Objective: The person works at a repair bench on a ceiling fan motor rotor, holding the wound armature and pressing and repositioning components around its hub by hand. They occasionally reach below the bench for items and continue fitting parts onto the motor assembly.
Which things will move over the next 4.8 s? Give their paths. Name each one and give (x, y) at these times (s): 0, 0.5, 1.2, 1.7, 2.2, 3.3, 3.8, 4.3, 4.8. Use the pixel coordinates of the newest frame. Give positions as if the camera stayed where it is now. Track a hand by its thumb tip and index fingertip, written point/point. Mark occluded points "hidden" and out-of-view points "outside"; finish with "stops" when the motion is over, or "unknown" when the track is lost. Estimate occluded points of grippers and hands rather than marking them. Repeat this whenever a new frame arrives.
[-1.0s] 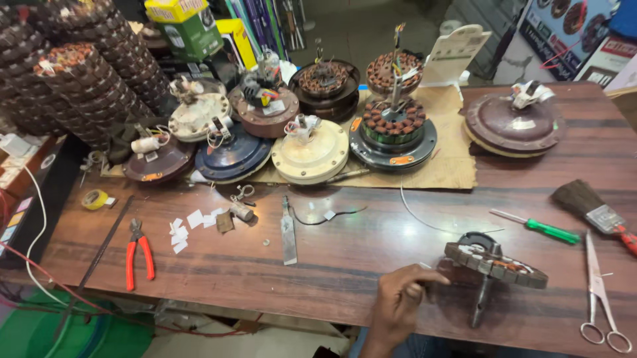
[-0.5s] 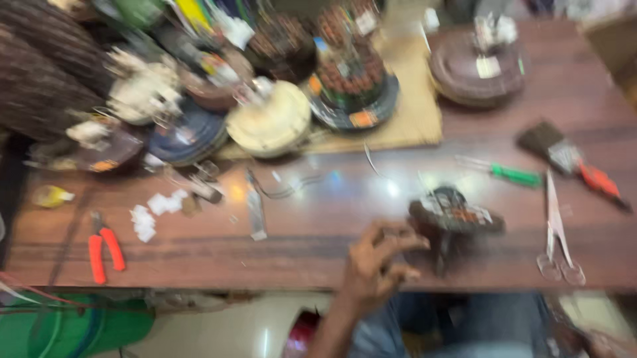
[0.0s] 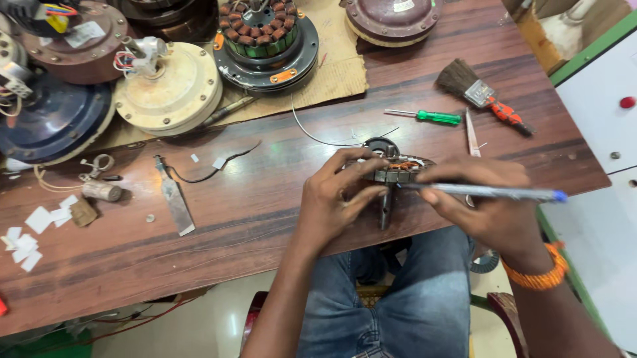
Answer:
grey marker pen with blue cap: (488, 192) (480, 170) (479, 171) (495, 174) (424, 205) (358, 152) (282, 140) stops
left hand: (385, 190)/(383, 158) (388, 184)/(385, 160) (388, 184)/(386, 160) (387, 190)/(379, 161) (312, 204)/(373, 155) (309, 190)/(353, 135) (171, 303)/(195, 291) (192, 258)/(175, 259) (193, 260)/(181, 265)
right hand: (425, 195)/(428, 178) (416, 176)/(419, 170) (415, 178)/(418, 171) (431, 183)/(435, 176) (383, 208)/(382, 192) (346, 186)/(364, 176) (301, 171)/(301, 156) (304, 184)/(300, 182) (312, 177)/(313, 178)

